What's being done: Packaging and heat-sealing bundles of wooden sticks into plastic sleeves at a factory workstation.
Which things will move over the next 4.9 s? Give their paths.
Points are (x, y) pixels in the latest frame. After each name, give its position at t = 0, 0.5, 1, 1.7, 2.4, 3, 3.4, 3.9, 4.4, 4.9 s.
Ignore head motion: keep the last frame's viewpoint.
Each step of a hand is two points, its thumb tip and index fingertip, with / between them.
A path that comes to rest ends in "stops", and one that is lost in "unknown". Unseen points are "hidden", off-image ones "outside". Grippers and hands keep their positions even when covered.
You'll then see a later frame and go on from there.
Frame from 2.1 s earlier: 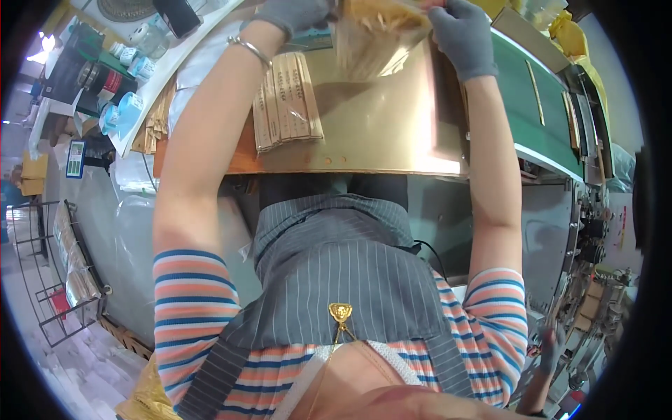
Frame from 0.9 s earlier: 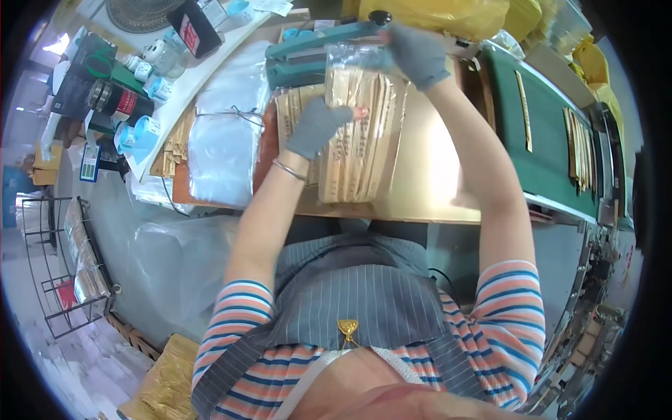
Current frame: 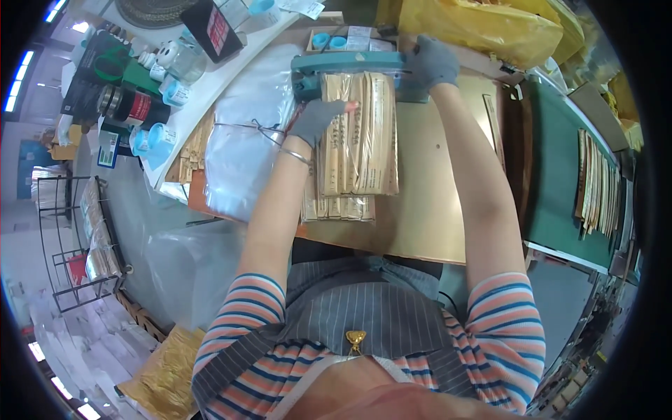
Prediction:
clear packet of wooden sticks: (359, 132) (322, 177) (151, 285) (223, 254) hidden hidden hidden hidden hidden hidden
clear packet of wooden sticks: (334, 205) (323, 199) (157, 293) hidden hidden hidden hidden hidden hidden hidden
teal heat sealer lever: (355, 62) (362, 48) stops
large clear plastic bag: (194, 268) (194, 268) (194, 268) (198, 296) (210, 276) stops
bundle of paper-wrapped wooden sticks: hidden hidden hidden hidden (509, 143) (449, 126) (449, 126) (452, 133) (456, 137) (463, 137)
left hand: (351, 106)/(350, 105) (301, 163)/(298, 149) (192, 308)/(190, 311) (179, 333)/(189, 335) (221, 235)/(214, 222) (427, 142)/(417, 116) (428, 148)/(417, 118) (427, 153)/(422, 123) (430, 161)/(428, 128) (445, 128)/(425, 110)
right hand: (410, 47)/(420, 49) (333, 186)/(333, 175) (135, 282)/(131, 261) (221, 229)/(211, 221) (434, 120)/(469, 95) (479, 142)/(480, 136) (445, 222)/(458, 212) (546, 206)/(565, 199) (588, 185)/(594, 184) (498, 112)/(517, 121)

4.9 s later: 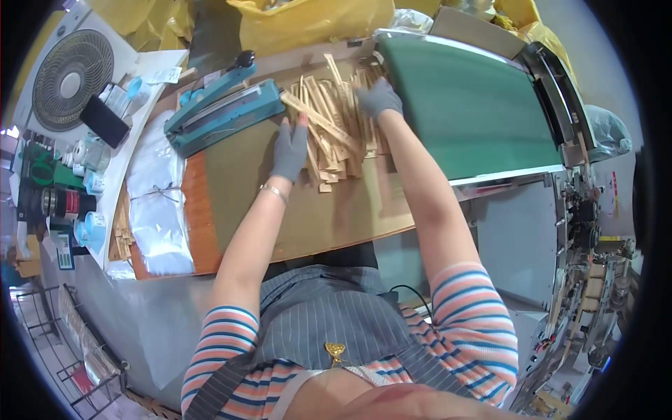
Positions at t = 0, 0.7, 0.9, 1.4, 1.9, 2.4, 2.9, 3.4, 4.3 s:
bundle of paper-wrapped wooden sticks: (334, 126) (273, 145) (271, 179) (250, 226) (258, 299) (260, 290) (287, 282) (288, 290) (219, 235)
clear plastic sleeve: hidden hidden hidden hidden (162, 239) (182, 232) (212, 214) (260, 268) (216, 231)
left hand: (309, 126)/(292, 119) (286, 186)/(264, 126) (290, 205)/(266, 144) (266, 227)/(261, 184) (197, 247)/(192, 240) (171, 231)/(184, 232) (260, 213)/(255, 209) (280, 283)/(270, 279) (196, 178)/(202, 152)
right hand: (357, 87)/(385, 86) (281, 174)/(285, 112) (273, 210)/(273, 129) (239, 221)/(246, 154) (235, 231)/(236, 234) (220, 241)/(211, 222) (258, 213)/(245, 196) (297, 262)/(304, 253) (248, 176)/(263, 159)

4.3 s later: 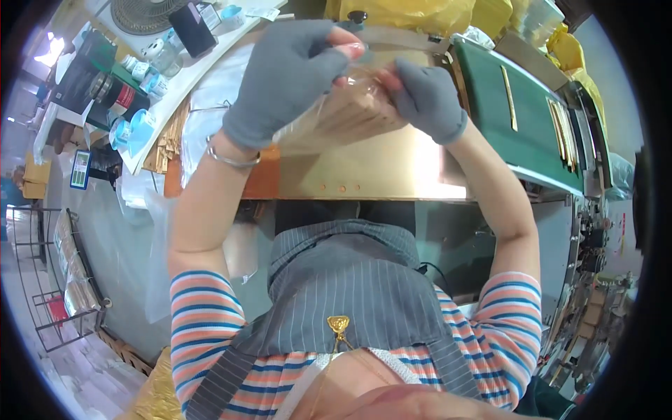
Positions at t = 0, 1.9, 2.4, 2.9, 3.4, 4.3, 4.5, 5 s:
bundle of paper-wrapped wooden sticks: (357, 107) (301, 120) stops
clear plastic sleeve: (352, 105) (301, 120) stops
bundle of paper-wrapped wooden sticks: hidden hidden hidden (431, 96) (431, 96) (405, 101) (401, 98) (404, 103)
clear plastic sleeve: hidden hidden hidden (213, 152) (329, 148) (342, 94) (325, 96) (326, 94)
left hand: (351, 56)/(351, 47) (265, 292)/(262, 297) (273, 270)/(276, 277) (202, 161)/(203, 169) (294, 146)/(311, 149) (391, 103)/(376, 87) (371, 107)/(360, 94) (369, 102)/(357, 93)
right hand: (383, 78)/(394, 73) (368, 177)/(370, 147) (378, 179)/(378, 150) (370, 164)/(372, 143) (360, 144)/(373, 151) (420, 87)/(427, 82) (423, 130)/(429, 123) (411, 171)/(422, 160)

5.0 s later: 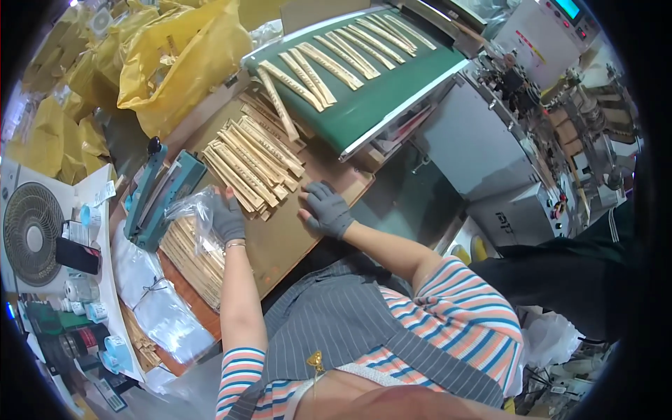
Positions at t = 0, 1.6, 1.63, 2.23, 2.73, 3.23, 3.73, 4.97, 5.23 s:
bundle of paper-wrapped wooden sticks: (252, 165) (246, 168) (242, 178) (220, 223) (278, 295) (281, 289) (274, 262) (206, 243) (206, 236)
clear plastic sleeve: (196, 215) (210, 204) (205, 205) (176, 234) (198, 242) (223, 250) (242, 235) (203, 235) (203, 231)
left hand: (228, 190)/(216, 189) (239, 177)/(225, 168) (232, 177)/(220, 171) (243, 237)/(205, 200) (253, 278)/(263, 246) (228, 292)/(229, 287) (233, 234)/(223, 235) (203, 235)/(190, 216) (188, 220)/(189, 214)
right hand: (304, 213)/(304, 196) (231, 163)/(248, 147) (228, 168)/(242, 156) (234, 243)/(205, 180) (232, 265)/(213, 262) (238, 236)/(222, 247) (261, 213)/(258, 206) (174, 176)/(184, 166) (138, 137)/(146, 130)

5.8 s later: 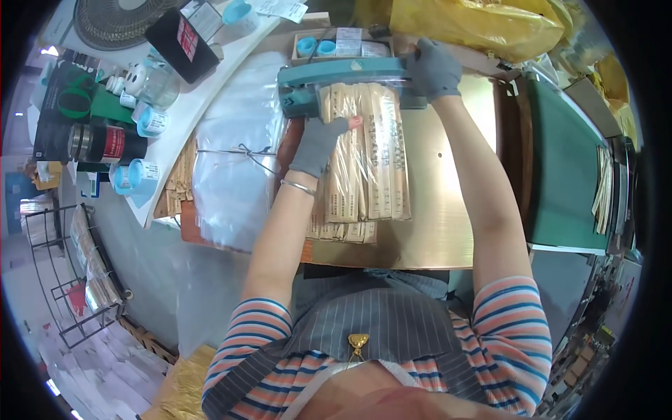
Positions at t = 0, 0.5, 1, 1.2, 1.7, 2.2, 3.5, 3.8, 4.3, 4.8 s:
teal heat sealer lever: (346, 71) (357, 55) stops
large clear plastic bag: (210, 294) (210, 294) (215, 304) (221, 301) (252, 298) (231, 300) (253, 290) stops
bundle of paper-wrapped wooden sticks: (341, 229) (324, 198) (212, 299) (181, 342) (258, 289) (220, 310) hidden hidden hidden hidden
clear plastic sleeve: (341, 229) (323, 199) (206, 311) (175, 359) hidden hidden hidden hidden hidden hidden
bundle of paper-wrapped wooden sticks: (365, 152) (330, 169) (210, 271) (168, 314) (258, 287) (218, 309) hidden hidden hidden hidden
clear plastic sleeve: (365, 149) (330, 169) (210, 271) (168, 314) (258, 287) (218, 309) hidden hidden hidden hidden
bundle of paper-wrapped wooden sticks: hidden hidden hidden hidden hidden hidden (479, 180) (480, 143) (472, 152) (468, 155)
left hand: (354, 121)/(353, 114) (318, 159)/(305, 145) (178, 306)/(156, 305) (195, 324)/(194, 330) (211, 341)/(221, 337) (207, 353)/(219, 353) (185, 303)/(173, 287) (367, 210)/(359, 193) (425, 148)/(417, 123) (417, 138)/(404, 113)
right hand: (410, 47)/(419, 51) (343, 179)/(370, 151) (218, 255)/(214, 248) (136, 290)/(139, 291) (247, 275)/(241, 270) (234, 312)/(209, 298) (338, 205)/(348, 163) (492, 136)/(513, 132) (478, 213)/(483, 204) (451, 224)/(464, 218)

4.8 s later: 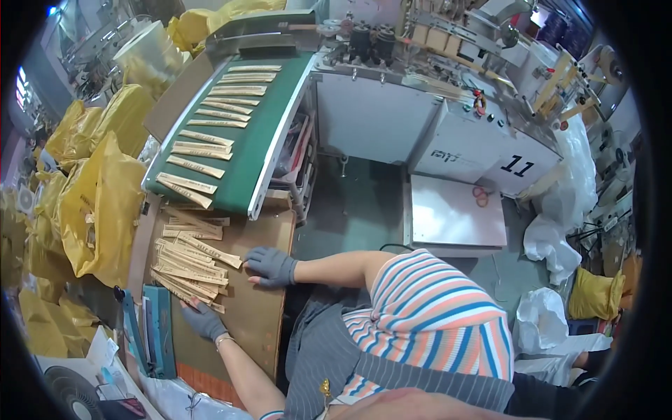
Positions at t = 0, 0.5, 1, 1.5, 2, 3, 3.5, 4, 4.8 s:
bundle of paper-wrapped wooden sticks: (191, 270) (192, 271) (190, 269) (189, 270) (190, 270) (188, 257) (158, 313) (209, 369) (262, 387)
left hand: (193, 298)/(179, 301) (194, 298)/(182, 300) (194, 297)/(183, 299) (194, 297)/(183, 300) (194, 297)/(183, 300) (178, 266)/(176, 275) (201, 312)/(166, 305) (234, 342)/(203, 329) outside
right hand: (252, 280)/(248, 267) (254, 279)/(249, 269) (255, 278)/(251, 268) (255, 279)/(251, 268) (256, 280)/(252, 269) (176, 233)/(192, 209) (185, 309)/(162, 283) (216, 364)/(180, 325) (209, 357)/(201, 363)

